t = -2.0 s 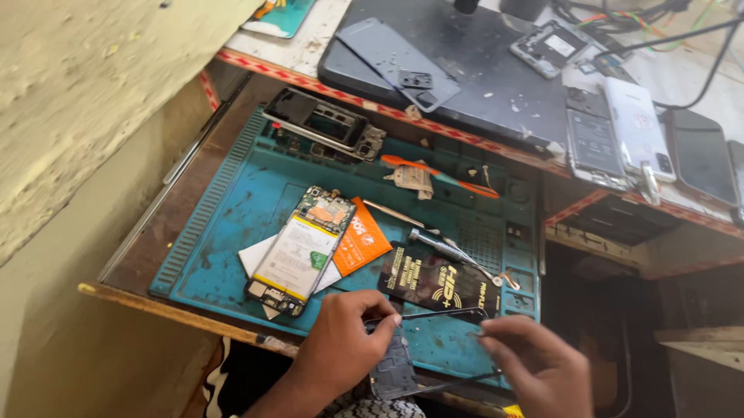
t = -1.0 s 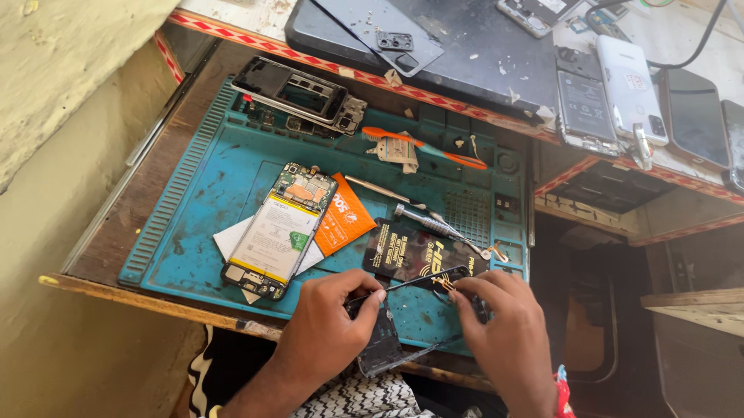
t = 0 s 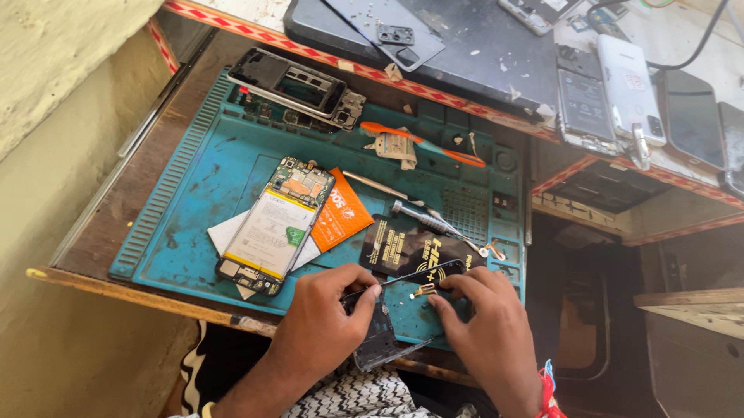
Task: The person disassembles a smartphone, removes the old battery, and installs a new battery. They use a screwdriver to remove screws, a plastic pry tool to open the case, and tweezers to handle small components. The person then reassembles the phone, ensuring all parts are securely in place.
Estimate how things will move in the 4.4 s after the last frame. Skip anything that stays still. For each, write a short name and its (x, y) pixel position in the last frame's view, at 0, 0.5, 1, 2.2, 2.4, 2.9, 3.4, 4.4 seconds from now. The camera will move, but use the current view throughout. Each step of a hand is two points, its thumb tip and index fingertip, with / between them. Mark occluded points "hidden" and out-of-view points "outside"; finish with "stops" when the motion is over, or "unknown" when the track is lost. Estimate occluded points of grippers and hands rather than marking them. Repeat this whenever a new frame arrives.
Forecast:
black plastic phone midframe: (414, 312) (413, 315) (414, 314) (410, 312) (405, 313) (399, 313) stops
right hand: (437, 300)/(446, 285) (451, 325)/(455, 313) (438, 319)/(440, 308) (433, 307)/(435, 295) (406, 292)/(408, 284) (396, 285)/(400, 278) (396, 285)/(401, 278) (389, 284)/(389, 269)

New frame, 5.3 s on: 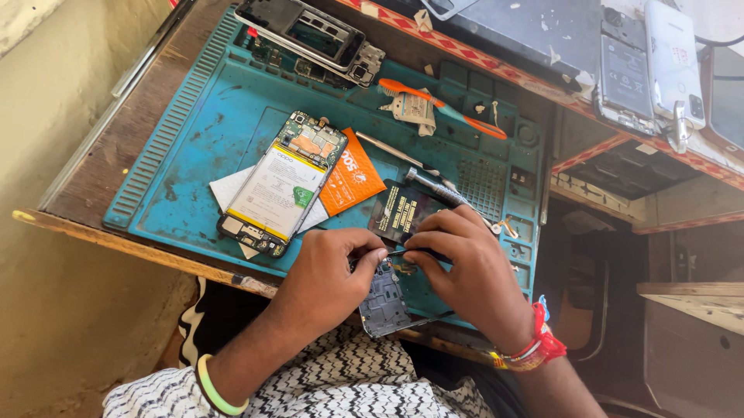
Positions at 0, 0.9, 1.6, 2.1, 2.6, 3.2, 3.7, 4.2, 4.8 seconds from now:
black plastic phone midframe: (416, 287) (416, 290) (417, 291) (416, 292) (417, 294) (441, 289) (473, 265) (477, 262) (480, 264)
opened smartphone with yellow-edged battery: (284, 185) (284, 185) (284, 185) (284, 185) (284, 185) (284, 185) (284, 185) (321, 179) (312, 196)
flat orange and white Youcon package: (300, 189) (300, 189) (300, 189) (300, 189) (300, 189) (300, 189) (300, 189) (330, 192) (317, 211)
left hand: (384, 253)/(382, 251) (387, 254)/(385, 253) (388, 256)/(384, 253) (386, 256)/(383, 252) (390, 259)/(388, 251) (396, 243)/(393, 218) (317, 200)/(270, 104) (333, 225)/(341, 144) (306, 242)/(336, 150)
right hand: (412, 258)/(413, 246) (413, 260)/(417, 246) (435, 247)/(430, 235) (408, 256)/(410, 245) (433, 283)/(416, 270) (507, 308)/(487, 303) (537, 299)/(508, 290) stops

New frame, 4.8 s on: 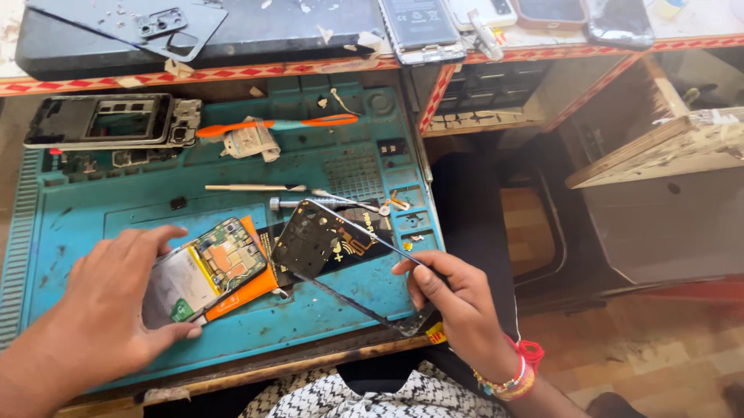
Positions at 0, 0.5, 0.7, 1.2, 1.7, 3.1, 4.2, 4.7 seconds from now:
black plastic phone midframe: (358, 266) (362, 268) (370, 260) (383, 244) (331, 224) (290, 288) (288, 281) (281, 283)
opened smartphone with yellow-edged battery: (192, 279) (166, 310) (142, 277) (259, 278) (295, 282) (291, 289) (289, 283) (282, 285)
flat orange and white Youcon package: (207, 288) (185, 311) (154, 272) (261, 282) (317, 285) stops
left hand: (194, 330)/(177, 230) (193, 304)/(185, 277) (156, 263)/(167, 234) (264, 306)/(259, 281) (253, 348)/(210, 257) (272, 337)/(235, 249) (265, 338)/(220, 272) (262, 342)/(216, 279)
right hand: (418, 271)/(398, 273) (426, 272)/(403, 275) (441, 267)/(412, 271) (451, 258)/(422, 258) (401, 241)/(391, 221) (348, 316)/(327, 276) (325, 298)/(309, 259) (291, 310)/(277, 281)

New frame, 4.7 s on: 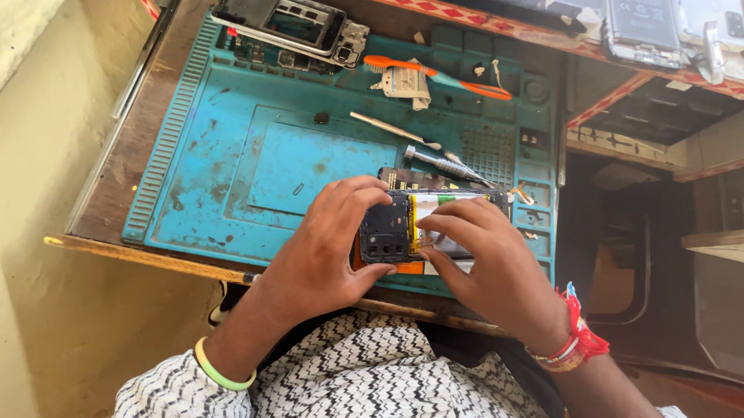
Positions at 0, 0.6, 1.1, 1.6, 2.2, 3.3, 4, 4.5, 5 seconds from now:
black plastic phone midframe: (430, 226) (425, 227) (423, 227) (421, 227) (421, 228) (417, 228) stops
right hand: (426, 255)/(424, 223) (418, 253)/(415, 229) (421, 249)/(420, 238) (421, 248)/(406, 237) (424, 255)/(413, 246) (425, 254)/(406, 245) stops

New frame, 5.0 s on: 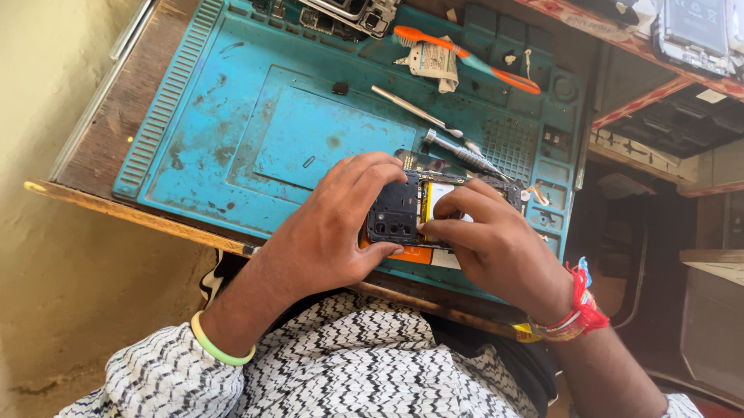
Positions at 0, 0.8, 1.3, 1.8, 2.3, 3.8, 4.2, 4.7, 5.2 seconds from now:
black plastic phone midframe: (441, 212) (437, 214) (433, 217) (428, 217) (424, 218) (419, 225) (420, 226) (424, 220) (428, 218)
opened smartphone with yellow-edged battery: (442, 214) (438, 213) (434, 216) (429, 217) (427, 218) (421, 224) (423, 226) (426, 219) (430, 217)
left hand: (395, 250)/(400, 177) (393, 249)/(398, 177) (392, 255)/(392, 179) (391, 258)/(389, 180) (388, 256)/(388, 181) (383, 260)/(383, 187) (386, 263)/(384, 188) (387, 259)/(388, 182) (388, 259)/(388, 181)
right hand: (452, 240)/(424, 229) (435, 259)/(427, 246) (449, 250)/(416, 241) (449, 251)/(418, 242) (435, 267)/(427, 259) (429, 272)/(422, 263) (458, 249)/(419, 238) (454, 256)/(421, 248) (470, 242)/(469, 194)

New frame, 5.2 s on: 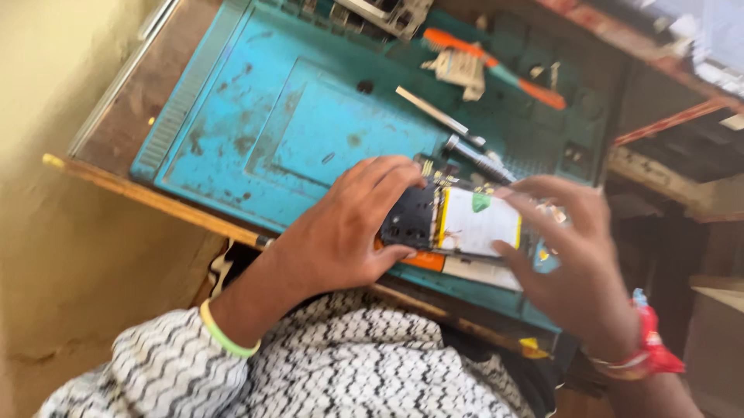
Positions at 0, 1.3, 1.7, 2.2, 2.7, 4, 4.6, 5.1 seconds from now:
black plastic phone midframe: (456, 221) (473, 213) (472, 213) (470, 212) (489, 210) (484, 190) (493, 179) (543, 162)
opened smartphone with yellow-edged battery: (458, 221) (475, 213) (474, 214) (472, 213) (491, 209) (484, 190) (493, 179) (543, 160)
left hand: (411, 259)/(420, 181) (418, 234)/(429, 175) (416, 239)/(427, 178) (410, 254)/(417, 199) (407, 205)/(442, 178) (448, 188)/(475, 173) (466, 200)/(430, 84) (449, 197)/(423, 100)
right hand: (495, 249)/(500, 200) (507, 266)/(576, 173) (509, 266)/(569, 172) (518, 269)/(536, 209) (525, 256)/(539, 210) (531, 228)/(506, 195) (568, 225)/(565, 194) (624, 210)/(627, 178)

